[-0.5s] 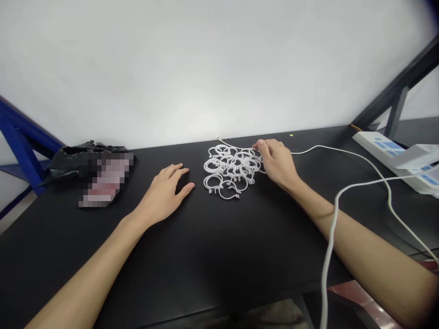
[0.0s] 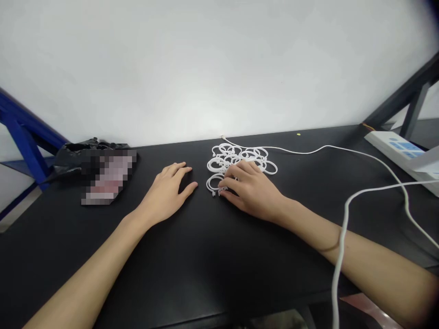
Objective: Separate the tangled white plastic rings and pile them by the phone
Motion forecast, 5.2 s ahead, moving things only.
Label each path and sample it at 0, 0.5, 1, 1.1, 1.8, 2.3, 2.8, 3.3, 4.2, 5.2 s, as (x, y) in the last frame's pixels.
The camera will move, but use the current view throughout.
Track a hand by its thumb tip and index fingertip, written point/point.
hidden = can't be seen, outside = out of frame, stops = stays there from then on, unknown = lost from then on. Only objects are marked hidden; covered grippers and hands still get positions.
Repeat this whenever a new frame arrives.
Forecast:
white plastic ring: (224, 192) (213, 193) (208, 197) (208, 197) (207, 200) (205, 200) (205, 200) (185, 176) (160, 172) (160, 172)
white plastic ring: (215, 183) (215, 183) (215, 183) (215, 183) (215, 183) (215, 183) (215, 183) (215, 183) (208, 185) (204, 197)
left hand: (196, 182)/(192, 170) (206, 186)/(214, 184) (210, 193)/(216, 177) (217, 202)/(217, 177) (221, 205)/(216, 187) (216, 197)/(218, 187) (215, 197)/(218, 189) (198, 182)/(188, 167) (205, 192)/(202, 164) (214, 199)/(209, 190)
right hand: (222, 191)/(221, 187) (220, 196)/(219, 192) (223, 200)/(215, 195) (222, 199)/(217, 193) (222, 199)/(219, 199) (223, 201)/(224, 199) (225, 200)/(224, 201) (224, 192)/(222, 184) (222, 192)/(212, 187) (220, 197)/(216, 193)

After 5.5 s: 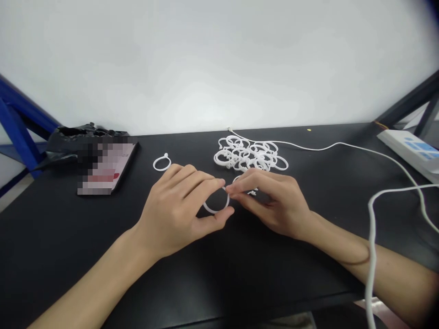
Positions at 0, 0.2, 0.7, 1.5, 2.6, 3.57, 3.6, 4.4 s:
white plastic ring: (216, 199) (217, 199) (213, 193) (151, 163) stops
white plastic ring: hidden hidden hidden (245, 189) (222, 179) (224, 191) (224, 192) (220, 189)
left hand: (228, 199)/(223, 188) (228, 199)/(223, 184) (220, 194)/(218, 183) (168, 162)/(151, 164) (214, 175)/(212, 177) (230, 198)/(223, 179) (231, 198)/(223, 179) (224, 194)/(219, 176)
right hand: (235, 196)/(231, 196) (234, 196)/(231, 195) (232, 192)/(231, 185) (239, 184)/(239, 177) (234, 194)/(228, 178) (236, 192)/(231, 187) (236, 191)/(231, 188) (233, 183)/(227, 176)

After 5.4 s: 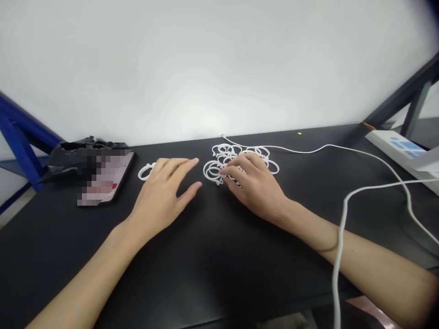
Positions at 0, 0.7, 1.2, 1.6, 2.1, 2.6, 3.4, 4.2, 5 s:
white plastic ring: (213, 171) (211, 188) (207, 199) (209, 193) (204, 198) (205, 196) hidden (145, 180) (145, 180)
white plastic ring: hidden (214, 171) (214, 171) (214, 171) (214, 171) (214, 171) (210, 177) (210, 183) (212, 179)
left hand: (197, 181)/(200, 160) (207, 190)/(211, 184) (204, 187)/(212, 187) (217, 200)/(211, 181) (218, 202)/(211, 187) (212, 198)/(212, 185) (169, 169)/(167, 151) (210, 204)/(210, 183) (204, 185)/(204, 186)
right hand: (226, 176)/(221, 174) (222, 189)/(221, 188) (222, 197)/(210, 192) (224, 191)/(217, 186) (225, 195)/(221, 197) (223, 192)/(223, 178) (220, 188)/(216, 185) (227, 182)/(215, 182) (230, 178)/(224, 178)

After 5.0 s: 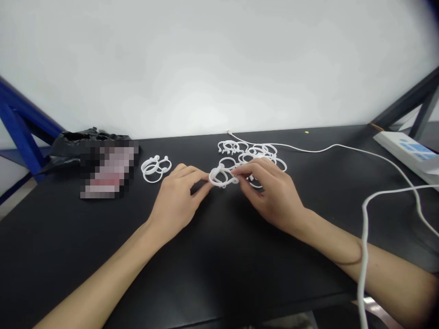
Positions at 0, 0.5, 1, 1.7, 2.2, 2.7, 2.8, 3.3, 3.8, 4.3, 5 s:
white plastic ring: (222, 176) (239, 162) (230, 172) (220, 188) (220, 191) (221, 193) (222, 192) (190, 165) (178, 162) (165, 160) (165, 160)
white plastic ring: (219, 178) (216, 176) (213, 182) (215, 182) (215, 182) (215, 182) (215, 182) (215, 182) (222, 187) (221, 190) (220, 181)
white plastic ring: (217, 175) (213, 177) (211, 176) (210, 175) (210, 175) (210, 175) (210, 175) (210, 175) (210, 175) (209, 179) (199, 176)
left hand: (212, 182)/(212, 183) (209, 179)/(212, 184) (211, 190)/(218, 178) (224, 194)/(221, 175) (226, 196)/(220, 179) (236, 206)/(221, 179) (235, 205)/(221, 179) (198, 172)/(192, 155) (183, 166)/(180, 147) (207, 185)/(207, 188) (209, 180)/(211, 177)
right hand: (241, 175)/(234, 176) (252, 161)/(250, 162) (251, 166)/(244, 166) (238, 191)/(227, 181) (238, 190)/(230, 187) (239, 184)/(232, 186) (237, 184)/(232, 174) (228, 193)/(219, 177) (228, 196)/(222, 196) (228, 198)/(222, 199) (232, 192)/(224, 191)

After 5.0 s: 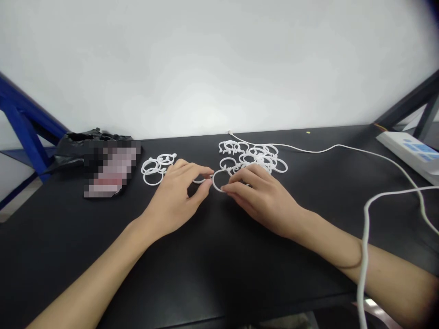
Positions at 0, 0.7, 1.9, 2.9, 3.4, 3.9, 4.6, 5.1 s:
white plastic ring: (222, 181) (217, 196) (218, 195) (164, 164) (153, 167) stops
white plastic ring: (200, 175) (201, 173) (201, 173) (202, 176) (208, 180) (212, 190) stops
left hand: (210, 180)/(212, 176) (214, 182)/(219, 182) (232, 199)/(226, 185) (173, 165)/(166, 159) (212, 190)/(211, 172) (207, 180)/(209, 177) (220, 191)/(214, 174) (221, 190)/(214, 176)
right hand: (233, 192)/(225, 191) (232, 196)/(221, 188) (235, 191)/(232, 194) (217, 189)/(207, 174) (220, 185)/(217, 183) (229, 181)/(219, 182) (227, 186)/(219, 179) (229, 186)/(220, 181)

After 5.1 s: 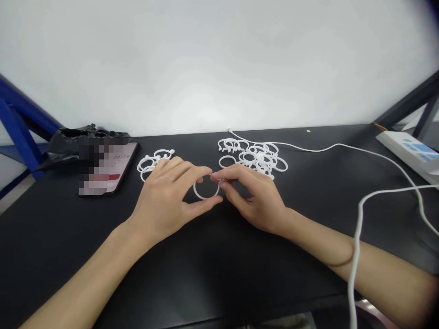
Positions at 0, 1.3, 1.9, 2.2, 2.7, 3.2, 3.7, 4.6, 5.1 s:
white plastic ring: (206, 186) (186, 169) (162, 171) (161, 171) (160, 170) hidden hidden hidden hidden
white plastic ring: (228, 162) (228, 162) (224, 162) (208, 171) (205, 183) (207, 185) (209, 184) (206, 189) (178, 163)
left hand: (215, 188)/(208, 174) (194, 173)/(187, 157) (164, 163)/(162, 148) (203, 182)/(202, 154) (212, 190)/(212, 167) (202, 175)/(209, 172) (217, 193)/(215, 164) (215, 192)/(214, 178) (187, 167)/(182, 153)
right hand: (223, 184)/(214, 179) (232, 168)/(228, 159) (233, 165)/(228, 167) (223, 175)/(217, 172) (219, 187)/(214, 183) (219, 188)/(213, 180) (222, 185)/(216, 179) (220, 182)/(215, 183) (232, 166)/(228, 152)

